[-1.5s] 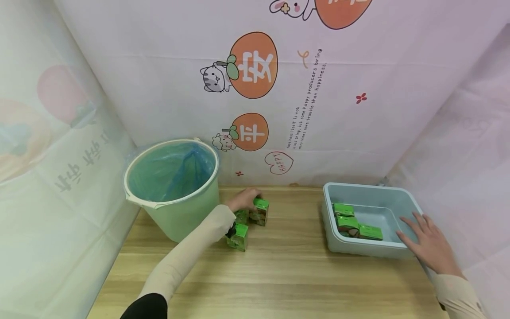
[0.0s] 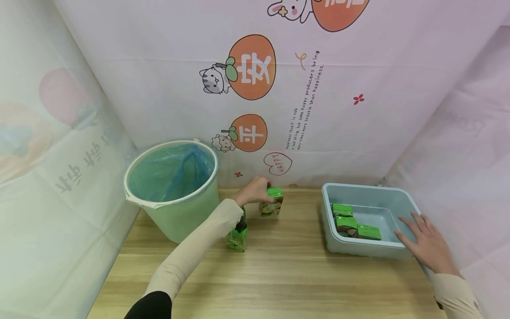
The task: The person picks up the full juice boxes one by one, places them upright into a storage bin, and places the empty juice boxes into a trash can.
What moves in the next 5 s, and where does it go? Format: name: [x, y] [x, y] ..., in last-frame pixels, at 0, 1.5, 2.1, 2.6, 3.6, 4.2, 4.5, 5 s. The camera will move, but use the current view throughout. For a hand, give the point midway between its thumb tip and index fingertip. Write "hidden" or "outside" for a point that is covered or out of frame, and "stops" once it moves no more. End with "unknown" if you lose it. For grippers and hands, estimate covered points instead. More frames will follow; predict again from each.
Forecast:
green juice box: [271, 202] [328, 190] [348, 196] [363, 203] [377, 214] [368, 220] stops
left hand: [278, 197] [337, 183] [356, 190] [368, 199] [380, 211] [371, 221] [369, 222] [370, 216]

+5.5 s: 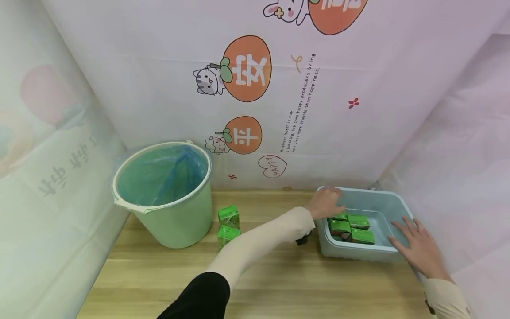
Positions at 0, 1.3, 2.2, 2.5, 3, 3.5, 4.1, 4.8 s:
left hand: [349, 201] [288, 175] [251, 176] [239, 175] [200, 169] [165, 170] [144, 167] [144, 166]

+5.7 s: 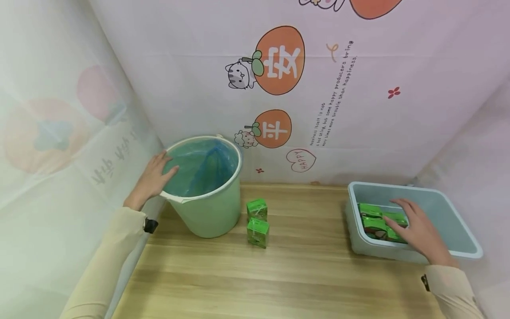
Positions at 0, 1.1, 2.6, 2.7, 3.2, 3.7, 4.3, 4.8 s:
green juice box: [257, 233] [257, 233] [254, 231] [254, 231] [254, 233] [256, 234] [259, 203] [237, 179]
right hand: [392, 210] [301, 213] [254, 228] [255, 228] [255, 228] [257, 227] [257, 193] [234, 166]

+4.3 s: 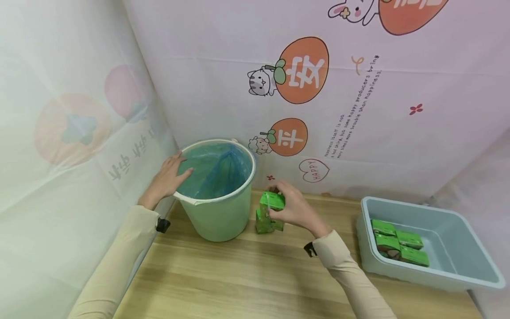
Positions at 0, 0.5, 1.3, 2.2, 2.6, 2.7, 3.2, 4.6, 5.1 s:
green juice box: [273, 211] [254, 185] [226, 165] hidden hidden hidden hidden hidden hidden
right hand: [272, 201] [251, 171] [227, 152] [234, 162] [247, 171] [251, 174] [262, 181] [263, 212] [266, 213]

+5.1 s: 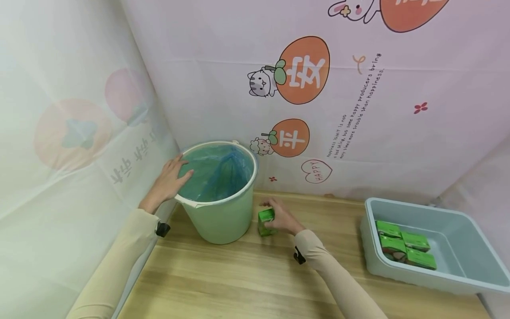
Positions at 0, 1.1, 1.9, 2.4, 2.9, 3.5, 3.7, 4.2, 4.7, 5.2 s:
green juice box: [266, 222] [266, 222] [276, 208] [278, 196] [275, 185] [271, 176] [269, 171] [263, 162] [259, 154] [244, 155]
right hand: [268, 215] [269, 219] [279, 204] [279, 188] [275, 176] [270, 165] [268, 159] [262, 149] [259, 142] [245, 143]

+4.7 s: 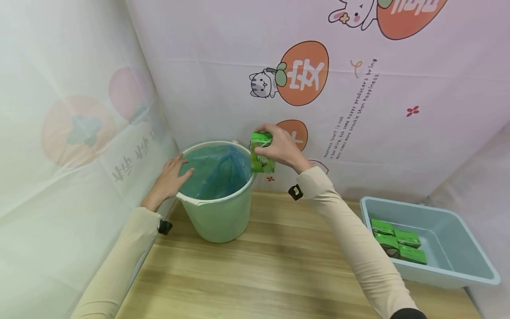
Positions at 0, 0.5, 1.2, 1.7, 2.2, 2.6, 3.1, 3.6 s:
green juice box: [262, 152] [247, 153] [230, 159] hidden hidden hidden hidden hidden
right hand: [260, 142] [247, 142] [229, 149] [232, 152] [241, 158] [245, 162] [256, 164] unknown

